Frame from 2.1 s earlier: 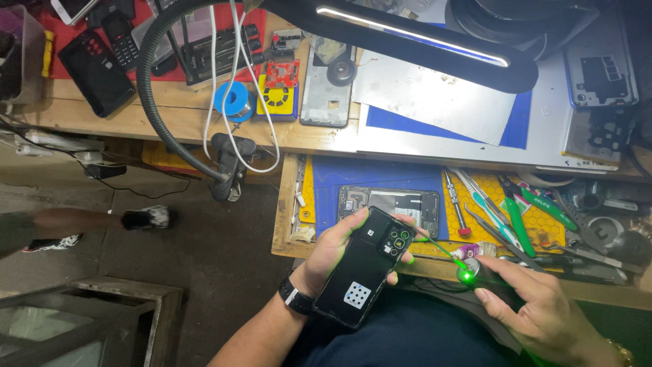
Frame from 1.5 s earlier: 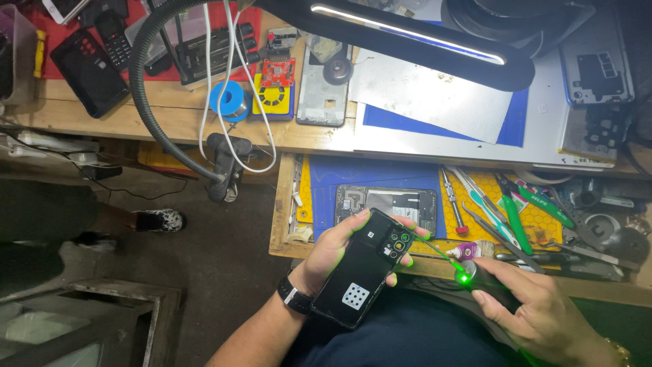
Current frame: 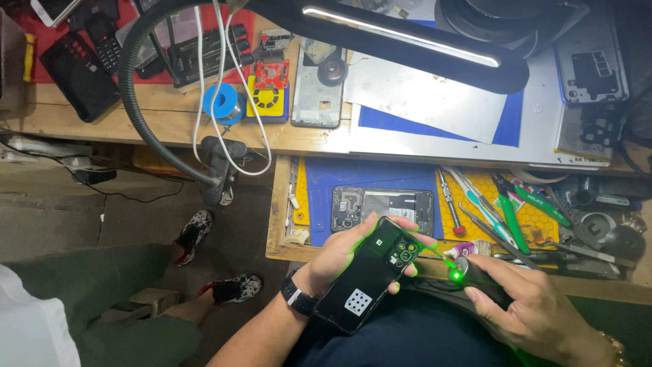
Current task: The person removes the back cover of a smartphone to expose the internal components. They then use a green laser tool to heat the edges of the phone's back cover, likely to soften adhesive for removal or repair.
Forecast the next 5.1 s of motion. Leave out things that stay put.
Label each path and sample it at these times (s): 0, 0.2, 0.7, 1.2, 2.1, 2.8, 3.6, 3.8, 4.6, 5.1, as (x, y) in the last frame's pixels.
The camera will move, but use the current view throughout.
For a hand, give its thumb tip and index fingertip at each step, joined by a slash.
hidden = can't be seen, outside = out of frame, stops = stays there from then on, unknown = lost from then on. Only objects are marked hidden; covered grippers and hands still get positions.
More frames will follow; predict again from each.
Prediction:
black phone back cover with white sticker: (368, 275) (369, 276) (373, 276) (377, 275) (366, 259) (362, 257) (362, 257) (358, 256) stops
left hand: (373, 209)/(416, 226) (368, 207)/(419, 226) (353, 198)/(424, 220) (349, 198)/(425, 216) (356, 190)/(409, 199) (347, 189)/(402, 195) (348, 189)/(403, 198) (348, 188)/(401, 198) (340, 189)/(395, 197) (340, 188)/(395, 197)

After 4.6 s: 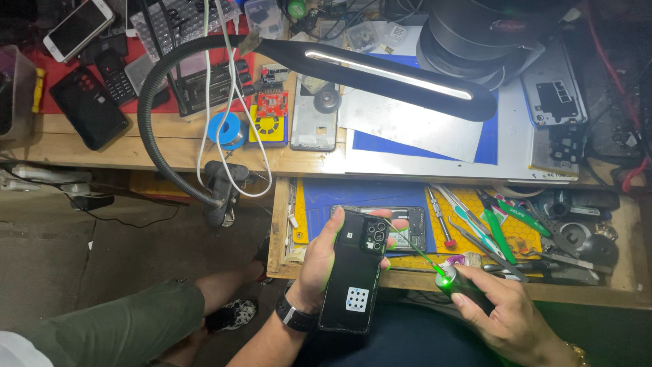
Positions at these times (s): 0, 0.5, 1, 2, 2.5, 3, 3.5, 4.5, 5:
black phone back cover with white sticker: (354, 271) (354, 272) (352, 273) (350, 267) (350, 264) (351, 261) (354, 251) stops
black handheld rotary tool with green light: (463, 290) (465, 294) (469, 301) (476, 299) (483, 298) (483, 300) (477, 302) (464, 299) (468, 300)
left hand: (338, 207)/(389, 213) (338, 206)/(389, 214) (340, 204)/(391, 215) (340, 197)/(391, 209) (344, 197)/(393, 211) (345, 196)/(394, 208) (340, 187)/(393, 197) (329, 183)/(380, 184) (334, 184)/(385, 185)
right hand: (456, 300)/(455, 270) (458, 303)/(453, 272) (463, 312)/(454, 279) (471, 314)/(462, 273) (479, 314)/(474, 274) (477, 315)/(473, 274) (472, 319)/(469, 279) (459, 310)/(450, 277) (462, 314)/(454, 279)

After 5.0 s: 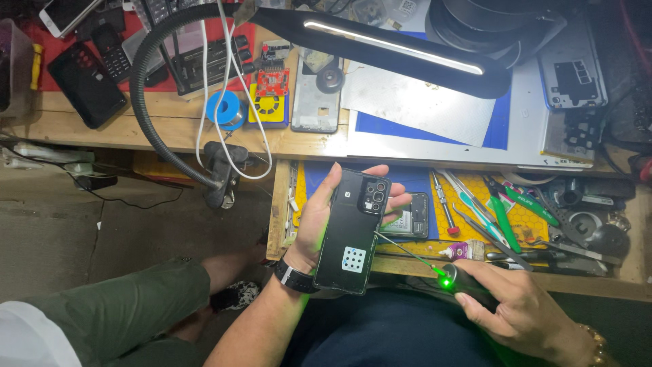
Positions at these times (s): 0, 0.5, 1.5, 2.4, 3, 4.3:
black phone back cover with white sticker: (352, 231) (353, 228) (394, 227) (402, 226) stops
black handheld rotary tool with green light: (469, 287) (469, 286) (500, 273) (499, 274) (489, 273) (503, 300)
left hand: (334, 167)/(387, 170) (333, 164)/(387, 165) (362, 246)/(358, 192) (350, 202)/(346, 198) (259, 213)/(258, 204) (387, 270)/(385, 262)
right hand: (462, 301)/(455, 267) (463, 299)/(454, 263) (514, 256)/(476, 243) (512, 257)/(475, 244) (497, 252)/(465, 244) (505, 330)/(504, 270)

